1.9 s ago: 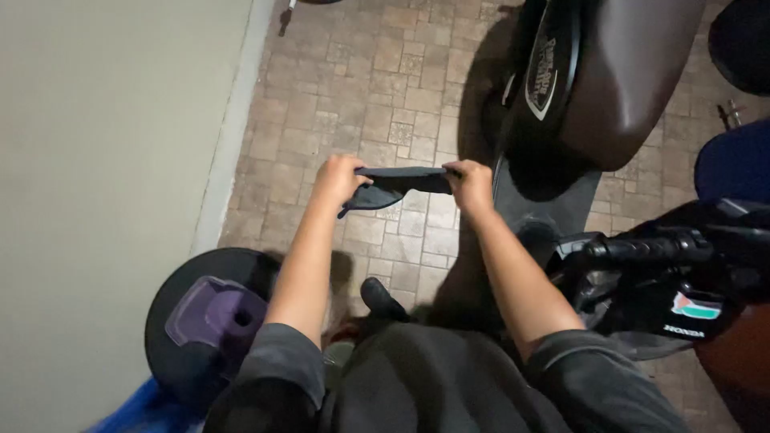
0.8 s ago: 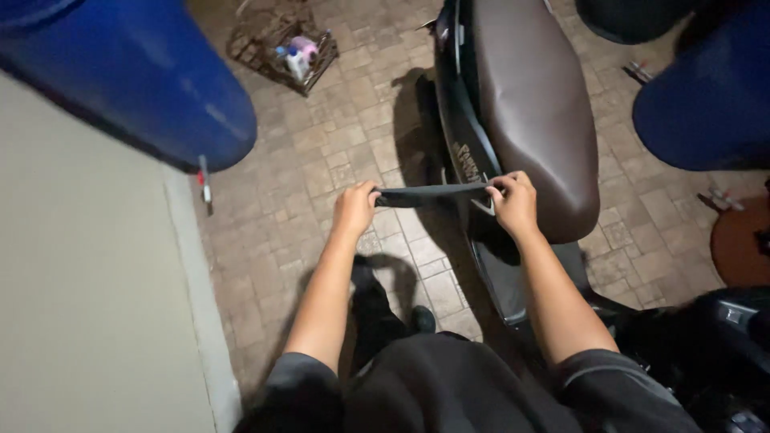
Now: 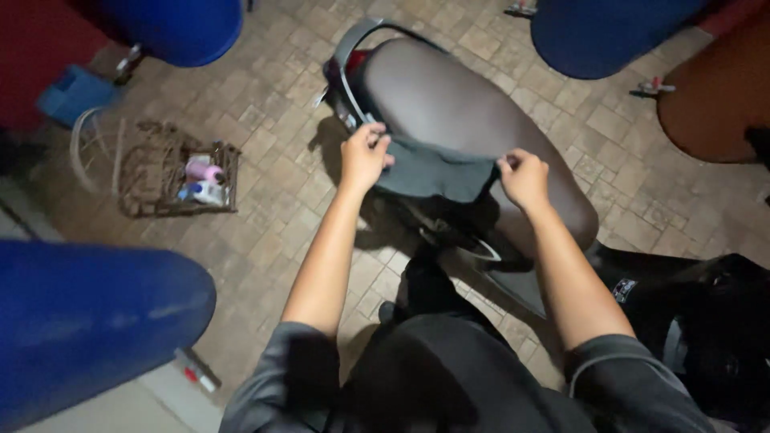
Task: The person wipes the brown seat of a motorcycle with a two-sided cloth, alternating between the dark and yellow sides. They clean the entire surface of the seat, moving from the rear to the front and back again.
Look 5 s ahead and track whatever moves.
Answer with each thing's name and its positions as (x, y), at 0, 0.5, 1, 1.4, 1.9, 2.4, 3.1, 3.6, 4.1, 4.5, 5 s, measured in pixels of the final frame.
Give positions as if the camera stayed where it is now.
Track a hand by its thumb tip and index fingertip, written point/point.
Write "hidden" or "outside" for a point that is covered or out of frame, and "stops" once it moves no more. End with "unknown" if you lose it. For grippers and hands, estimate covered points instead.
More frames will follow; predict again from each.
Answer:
grey and yellow cleaning cloth: (436, 173) (428, 135) (420, 97) (435, 80) (444, 92) (449, 135) (485, 159) (476, 179) (437, 135) (437, 79) (427, 80)
left hand: (388, 139)/(387, 130) (416, 139)/(410, 106) (409, 98)/(406, 61) (424, 86)/(425, 43) (435, 93)/(436, 58) (437, 132)/(447, 98) (476, 156)/(486, 127) (464, 176)/(479, 143) (415, 135)/(425, 98) (419, 84)/(424, 42) (413, 84)/(418, 41)
right hand: (500, 162)/(503, 158) (428, 159)/(449, 135) (419, 121)/(444, 103) (434, 100)/(463, 82) (441, 115)/(471, 100) (438, 171)/(467, 150) (478, 187)/(505, 170) (471, 206)/(500, 186) (429, 161)/(459, 144) (440, 101)/(468, 84) (427, 101)/(454, 83)

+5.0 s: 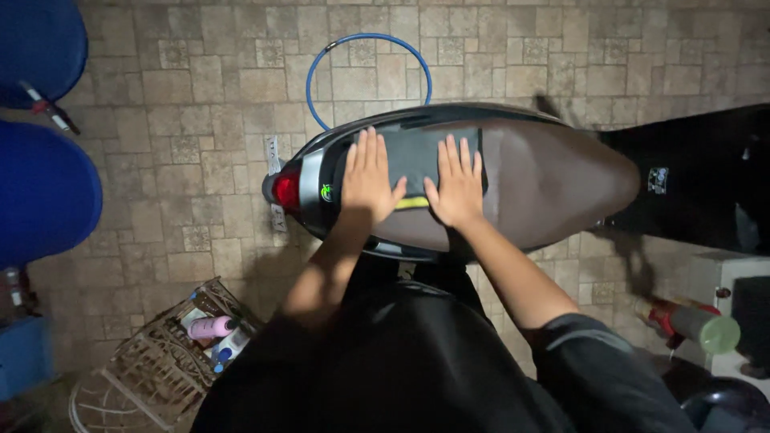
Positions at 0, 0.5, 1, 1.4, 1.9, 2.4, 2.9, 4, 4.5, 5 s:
grey and yellow cleaning cloth: (414, 165) (399, 182) (400, 199) (401, 195) (394, 189) (392, 186) (405, 166) (471, 148) (508, 165) (571, 172)
left hand: (404, 180)/(381, 137) (396, 211)/(372, 169) (401, 225)/(373, 191) (403, 214)/(373, 179) (400, 216)/(374, 183) (399, 216)/(372, 183) (403, 192)/(377, 156) (461, 174)/(452, 125) (502, 186)/(498, 139) (556, 190)/(555, 148)
right hand: (426, 182)/(441, 145) (410, 193)/(415, 154) (415, 215)/(410, 177) (418, 219)/(411, 182) (410, 207)/(396, 176) (407, 203)/(392, 169) (420, 178)/(422, 139) (481, 165)/(499, 133) (513, 180)/(533, 152) (578, 195)/(605, 166)

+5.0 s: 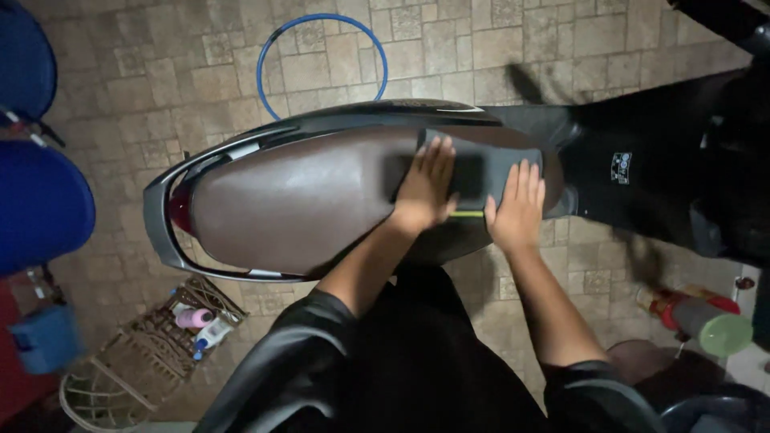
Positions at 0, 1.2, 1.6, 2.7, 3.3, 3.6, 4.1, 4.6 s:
grey and yellow cleaning cloth: (475, 177) (283, 231) (327, 205) (490, 212) (381, 248) (328, 252) (339, 210) (424, 145)
left hand: (457, 199)/(451, 153) (275, 256)/(240, 220) (321, 231)/(299, 185) (475, 233)/(490, 195) (352, 271)/(373, 236) (299, 278)/(305, 237) (323, 239)/(317, 192) (416, 168)/(403, 125)
right hand: (489, 201)/(515, 168) (306, 263)/(315, 226) (347, 232)/(360, 192) (486, 233)/(510, 222) (370, 273)/(405, 256) (334, 266)/(368, 248) (346, 234)/(372, 204) (429, 160)/(455, 129)

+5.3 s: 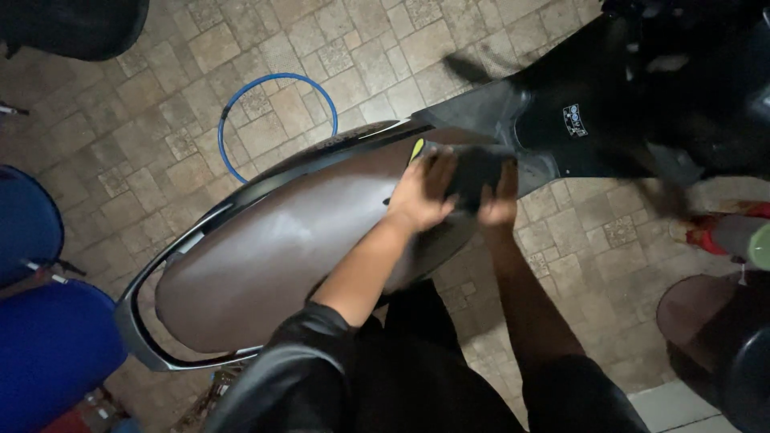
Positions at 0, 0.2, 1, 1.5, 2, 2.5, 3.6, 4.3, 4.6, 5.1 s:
grey and yellow cleaning cloth: (466, 178) (443, 217) (276, 295) (288, 277) (270, 274) (236, 258) (83, 278) (239, 281) (239, 287) (235, 274)
left hand: (456, 200)/(451, 160) (426, 244)/(428, 203) (266, 333)/(248, 298) (252, 308)/(249, 298) (217, 291)/(222, 290) (154, 262)/(158, 252) (28, 362)/(18, 368) (237, 295)/(197, 269) (249, 320)/(200, 298) (240, 303)/(197, 273)
right hand: (486, 185)/(505, 164) (452, 228)/(483, 208) (294, 322)/(304, 283) (341, 300)/(339, 289) (325, 254)/(324, 249) (278, 207)/(277, 201) (209, 237)/(199, 233) (248, 284)/(246, 245) (275, 309)/(263, 273) (259, 285)/(258, 246)

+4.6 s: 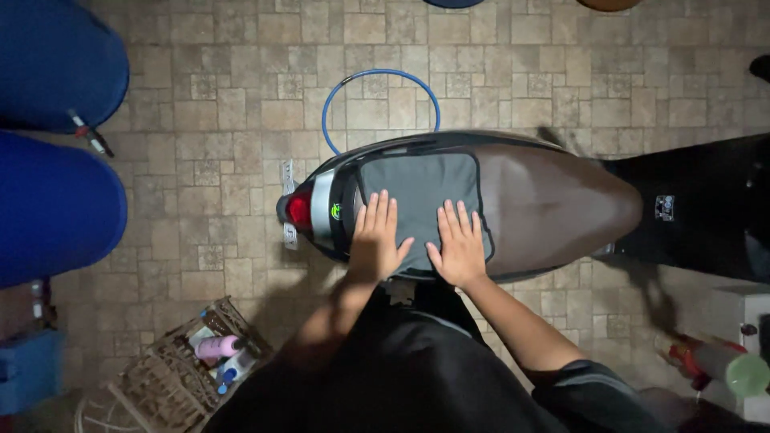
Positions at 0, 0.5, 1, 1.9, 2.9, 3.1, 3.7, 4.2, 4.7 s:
grey and yellow cleaning cloth: (417, 209) (421, 196) (465, 181) (607, 209) (490, 227) (519, 206) (565, 192) (587, 223) (510, 231)
left hand: (412, 241)/(394, 201) (416, 222)/(399, 179) (456, 205)/(450, 155) (603, 227)/(608, 186) (475, 248)/(487, 202) (505, 223)/(509, 180) (588, 184)/(564, 164) (602, 232)/(622, 198) (486, 252)/(509, 213)
right hand: (427, 243)/(440, 207) (429, 217)/(448, 184) (474, 184)/(491, 158) (617, 220)/(633, 209) (482, 248)/(515, 232) (520, 219)/(554, 203) (577, 184)/(585, 184) (560, 245)/(576, 244) (473, 259)/(510, 247)

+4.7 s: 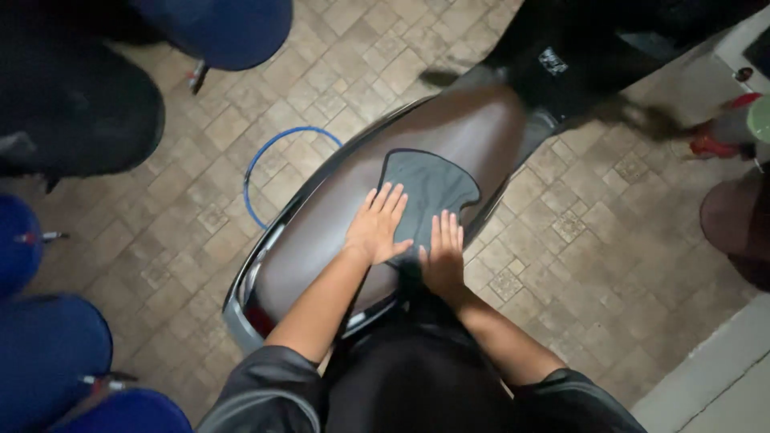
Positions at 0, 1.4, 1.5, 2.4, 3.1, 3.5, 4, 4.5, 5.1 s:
grey and yellow cleaning cloth: (422, 207) (350, 229) (367, 196) (495, 130) (363, 238) (306, 272) (316, 257) (325, 238) (344, 246)
left hand: (412, 244)/(405, 197) (361, 257)/(323, 227) (378, 217)/(340, 187) (494, 161)/(493, 118) (363, 292)/(336, 253) (313, 290)/(269, 272) (325, 275)/(281, 255) (342, 263)/(295, 245) (307, 254)/(289, 235)
right hand: (419, 249)/(436, 216) (385, 251)/(376, 209) (390, 204)/(389, 164) (523, 149)/(501, 156) (383, 267)/(386, 226) (325, 273)/(318, 234) (334, 265)/(324, 225) (363, 259)/(347, 217) (363, 212)/(357, 200)

